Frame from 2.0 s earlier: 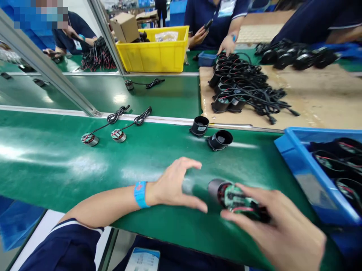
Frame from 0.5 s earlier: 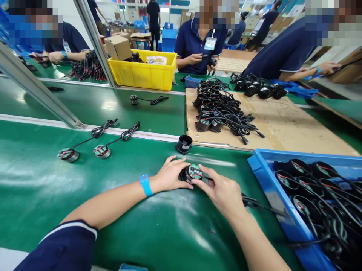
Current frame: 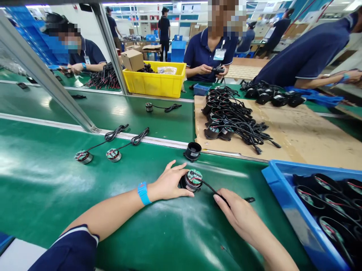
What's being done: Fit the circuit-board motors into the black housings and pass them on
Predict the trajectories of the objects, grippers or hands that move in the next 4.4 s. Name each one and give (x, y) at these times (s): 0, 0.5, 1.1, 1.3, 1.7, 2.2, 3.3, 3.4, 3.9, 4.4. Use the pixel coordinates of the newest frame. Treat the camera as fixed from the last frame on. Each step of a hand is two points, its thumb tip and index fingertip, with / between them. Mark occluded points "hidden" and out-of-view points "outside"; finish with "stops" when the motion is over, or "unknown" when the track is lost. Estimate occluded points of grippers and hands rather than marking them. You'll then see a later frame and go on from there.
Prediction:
circuit-board motor with cable: (193, 179) (199, 187) (198, 186) (197, 188) (194, 193) (234, 185) (213, 174) (228, 183) (211, 179) (216, 175)
black round housing: (187, 182) (191, 189) (192, 188) (193, 191) (191, 193) (226, 178) (211, 176) (223, 180) (209, 180) (214, 177)
circuit-board motor with cable: (149, 108) (149, 108) (149, 108) (149, 108) (149, 108) hidden (152, 175) (151, 179) (149, 178) (148, 177)
left hand: (195, 199)/(193, 175) (198, 205)/(199, 179) (197, 206)/(198, 180) (194, 208)/(198, 181) (177, 140)/(175, 135) (176, 111)/(176, 103) (158, 183)/(153, 169) (158, 185)/(153, 169) (157, 184)/(152, 166) (143, 170)/(145, 158)
right hand: (217, 197)/(218, 205) (198, 193)/(199, 178) (199, 195)/(198, 181) (214, 191)/(210, 176) (192, 204)/(191, 181) (213, 183)/(225, 166) (207, 184)/(214, 166) (209, 183)/(221, 166) (204, 185)/(213, 167) (211, 184)/(219, 166)

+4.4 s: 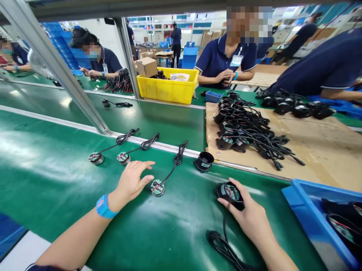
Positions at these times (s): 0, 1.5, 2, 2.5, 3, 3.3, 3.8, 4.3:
black round housing: (204, 161) (204, 165) (177, 223) (177, 223) (178, 230) (184, 236) (182, 228) (179, 217)
circuit-board motor with cable: (158, 187) hidden (184, 228) (183, 225) (183, 230) (187, 235) (185, 226) (182, 214)
left hand: (153, 179)/(155, 166) (208, 183)/(205, 157) (181, 254)/(190, 212) (180, 250)/(191, 211) (171, 243)/(185, 186) (168, 228)/(176, 173) (167, 212)/(175, 172) (163, 202)/(173, 168)

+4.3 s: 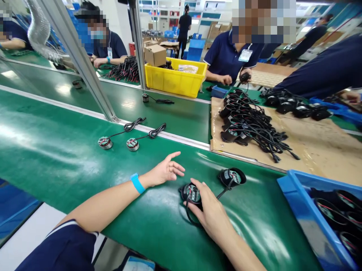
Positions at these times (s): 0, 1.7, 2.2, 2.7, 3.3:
circuit-board motor with cable: (232, 177) (232, 177) (232, 177) (240, 177) (223, 172)
black round housing: (231, 178) (231, 178) (231, 178) (238, 178) (221, 173)
black round housing: (191, 195) (191, 195) (215, 189) (237, 197) (217, 188)
circuit-board motor with cable: (192, 193) (194, 195) (218, 189) (239, 198) (221, 190)
left hand: (176, 182)/(181, 155) (193, 216)/(197, 181) (208, 202)/(225, 186) (231, 212)/(249, 193) (212, 206)/(230, 189)

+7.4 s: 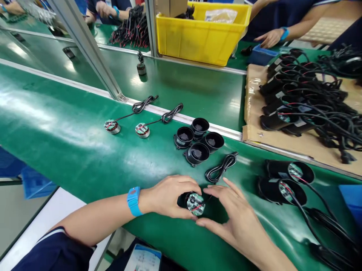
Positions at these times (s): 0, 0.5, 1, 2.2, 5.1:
circuit-board motor with cable: (195, 204) (198, 207) (249, 210) (204, 184) (251, 212)
black round housing: (197, 154) (197, 154) (197, 154) (195, 183) (245, 211)
left hand: (201, 222)/(203, 198) (201, 231)/(200, 178) (201, 196)/(193, 146) (204, 207)/(209, 174) outside
right hand: (199, 222)/(205, 195) (195, 222)/(204, 193) (255, 219)/(265, 199) (230, 191)/(219, 174) (240, 220)/(259, 204)

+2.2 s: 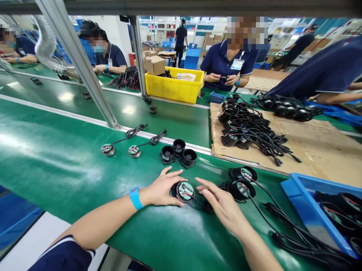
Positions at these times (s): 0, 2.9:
circuit-board motor with cable: (186, 190) (223, 211)
black round housing: (179, 191) (220, 211)
left hand: (187, 209)/(189, 182) outside
right hand: (202, 191)/(195, 180) (218, 221)/(228, 202)

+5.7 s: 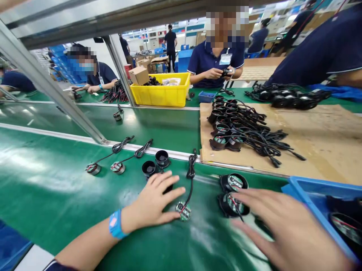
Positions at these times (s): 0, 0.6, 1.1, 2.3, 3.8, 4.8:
circuit-board motor with cable: (183, 211) (184, 216) (196, 224) (164, 225) outside outside
black round housing: (166, 185) (164, 207) (168, 223) (164, 224) outside outside
left hand: (177, 216)/(184, 191) (166, 226)/(165, 186) (168, 256)/(173, 196) (168, 244)/(175, 213) outside outside
right hand: (236, 219)/(235, 197) (177, 222)/(182, 204) (188, 228)/(197, 214) (162, 236)/(169, 219) outside outside

